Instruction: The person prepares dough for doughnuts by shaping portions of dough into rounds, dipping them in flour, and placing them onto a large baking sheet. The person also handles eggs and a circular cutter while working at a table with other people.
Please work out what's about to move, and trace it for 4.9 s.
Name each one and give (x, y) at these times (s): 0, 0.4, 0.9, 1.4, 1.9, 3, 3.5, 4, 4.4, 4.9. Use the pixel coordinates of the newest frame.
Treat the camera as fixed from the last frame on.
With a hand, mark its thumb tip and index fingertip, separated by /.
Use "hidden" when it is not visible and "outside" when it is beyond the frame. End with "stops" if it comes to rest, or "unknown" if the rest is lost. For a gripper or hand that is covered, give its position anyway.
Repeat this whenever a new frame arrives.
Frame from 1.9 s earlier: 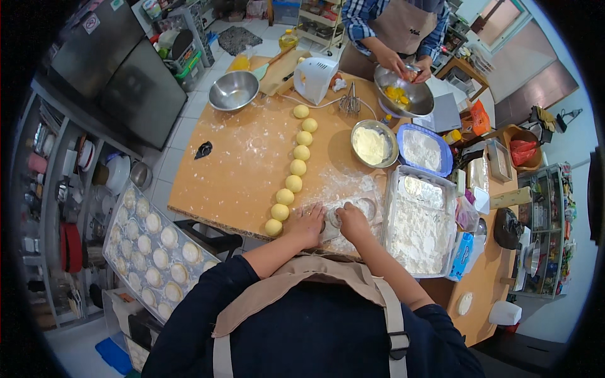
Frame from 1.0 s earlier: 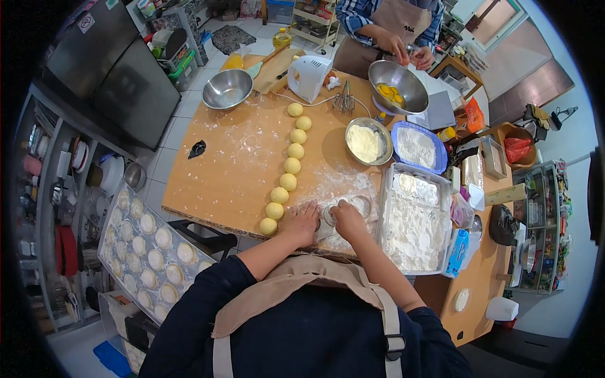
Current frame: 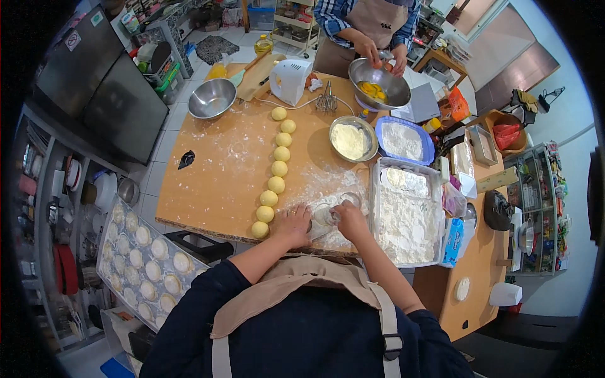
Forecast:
clear plastic three-hole dough mold: (322, 214) (322, 214) (322, 214) (322, 214) (322, 214) (322, 214) (317, 211) (267, 209) (290, 212) (315, 207)
small clear round dough press: (331, 216) (324, 213) (323, 215) (322, 214) (323, 214) (416, 224) (417, 227) stops
floured dough round: (320, 215) (320, 215) (320, 215) (320, 215) (320, 215) (320, 215) (320, 215) (321, 217) (356, 211) (403, 218)
right hand: (341, 219)/(334, 213) (335, 217)/(326, 213) (333, 216)/(325, 212) (332, 216)/(324, 212) (331, 217)/(325, 214) (420, 229)/(419, 219) (392, 196)/(394, 184) (322, 213)/(316, 210) (345, 220)/(347, 210) (398, 220)/(397, 214)

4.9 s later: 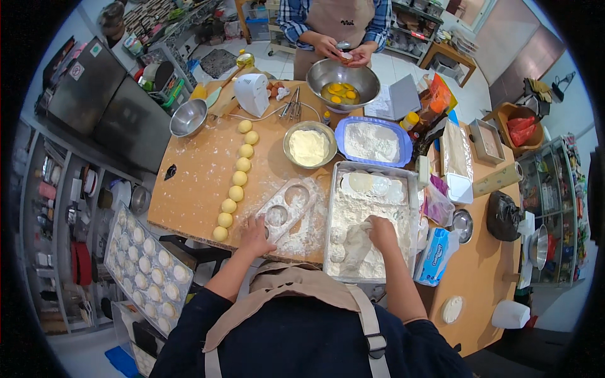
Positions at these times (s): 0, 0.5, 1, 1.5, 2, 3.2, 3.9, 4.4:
floured dough round: (368, 228) (278, 215) (157, 266) (131, 273) (136, 268) (132, 262) stops
left hand: (274, 247)/(260, 214) (279, 224)/(270, 208) (162, 261)/(165, 256) (133, 269)/(134, 267) (138, 264)/(139, 264) (148, 271)/(136, 263) (150, 277)/(132, 273) (159, 259)/(140, 253)
right hand: (369, 229)/(368, 222) (291, 208)/(287, 200) (174, 258)/(169, 239) (204, 248)/(205, 233) (209, 250)/(212, 233) (209, 251)/(210, 235) (206, 253)/(209, 241) (271, 225)/(275, 215)

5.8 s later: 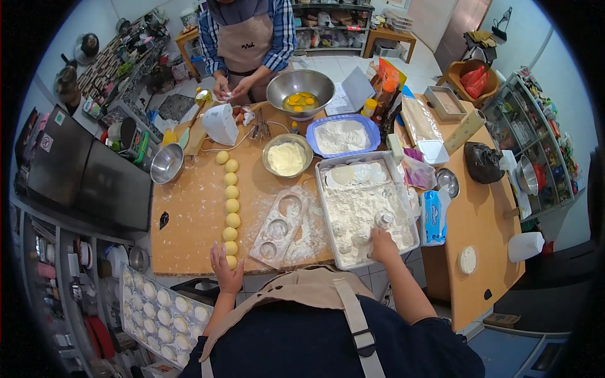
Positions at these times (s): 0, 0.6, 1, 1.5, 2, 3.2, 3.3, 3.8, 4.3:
small clear round dough press: (385, 219) (385, 219) (385, 219) (385, 219) (385, 219) (303, 217) (285, 223) (279, 226) (281, 228)
floured dough round: (363, 238) (359, 236) (367, 236) (379, 235) (291, 224) (279, 229) stops
left hand: (241, 262)/(223, 246) (242, 258)/(227, 239) (244, 261)/(229, 242) (286, 263)/(271, 232) (281, 261)/(270, 228) stops
right hand: (374, 248)/(372, 238) (367, 240)/(361, 233) (374, 242)/(370, 230) (381, 238)/(379, 227) (295, 224)/(293, 217) (313, 216)/(306, 211) (299, 221)/(289, 215) (288, 224)/(285, 225) (291, 226)/(285, 225)

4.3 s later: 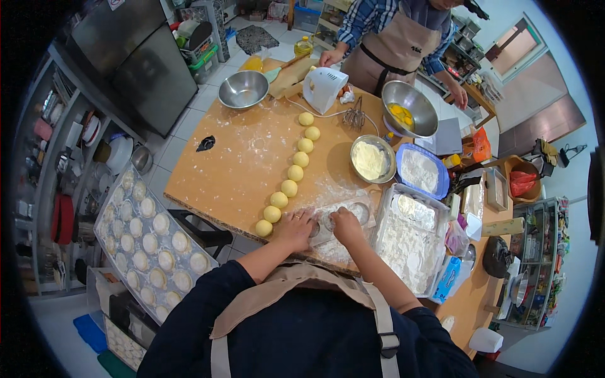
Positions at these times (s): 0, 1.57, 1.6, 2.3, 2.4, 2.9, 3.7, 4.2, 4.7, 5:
clear plastic three-hole dough mold: (331, 220) (331, 220) (331, 220) (331, 220) (331, 220) (331, 220) (331, 220) (331, 220) (323, 207) (290, 191)
small clear round dough press: (331, 220) (331, 220) (331, 220) (331, 221) (331, 220) (343, 212) (341, 216) (408, 266) stops
left hand: (309, 250)/(318, 214) (311, 248)/(315, 215) (311, 248)/(315, 215) (310, 249)/(317, 214) (311, 247)/(317, 214) (312, 248)/(315, 213) (311, 249)/(319, 212) (311, 247)/(317, 211) (304, 245)/(298, 208) (282, 239)/(263, 204)
right hand: (338, 223)/(332, 218) (339, 222)/(333, 218) (339, 222)/(333, 218) (340, 224)/(332, 220) (338, 223)/(332, 219) (350, 213)/(343, 206) (347, 217)/(343, 213) (410, 266)/(412, 258) (387, 225)/(387, 211) (338, 219)/(333, 211)

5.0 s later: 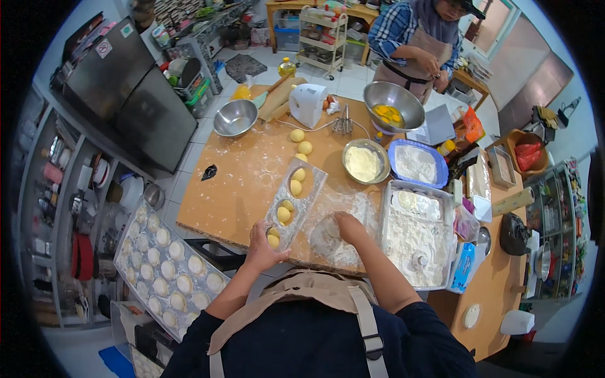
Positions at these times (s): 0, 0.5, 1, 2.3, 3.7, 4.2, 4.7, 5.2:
clear plastic three-hole dough mold: (288, 205) (305, 218) (333, 223) stops
floured dough round: (333, 229) (342, 234) (372, 238) (147, 308) (122, 295) (115, 290) (115, 290) hidden
left hand: (288, 251)/(265, 221) (298, 257)/(280, 224) (323, 249)/(317, 215) (157, 295)/(156, 292) (157, 287)/(143, 281) (163, 291)/(145, 284) (155, 285)/(137, 278) (195, 271)/(170, 257)
right hand: (342, 226)/(336, 219) (347, 237)/(346, 231) (372, 238)/(370, 229) (226, 261)/(221, 244) (239, 264)/(237, 249) (246, 267)/(245, 251) (249, 260)/(254, 244) (388, 244)/(397, 231)

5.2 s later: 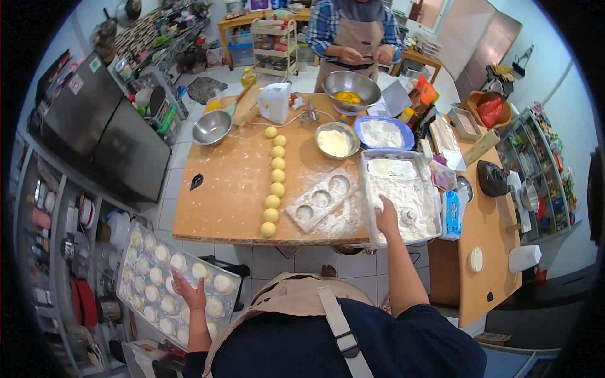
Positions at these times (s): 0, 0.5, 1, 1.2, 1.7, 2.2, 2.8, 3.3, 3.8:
small clear round dough press: (409, 216) (409, 216) (409, 216) (409, 216) (409, 216) (389, 207) (361, 195) (324, 202) (324, 204)
floured dough round: hidden (382, 215) (391, 220) (393, 224) (338, 201) (325, 206) (325, 206) hidden hidden
left hand: (201, 278)/(174, 268) (270, 241)/(242, 223) (304, 230)/(288, 202) (317, 228)/(307, 198) (309, 233)/(310, 202) (309, 231)/(310, 200) stops
right hand: (376, 208)/(380, 194) (383, 222)/(381, 213) (395, 227)/(389, 218) (397, 231)/(394, 223) (337, 209)/(336, 198) (398, 200)/(401, 192) (369, 201)/(366, 193) (332, 206)/(325, 202) (330, 207)/(326, 205)

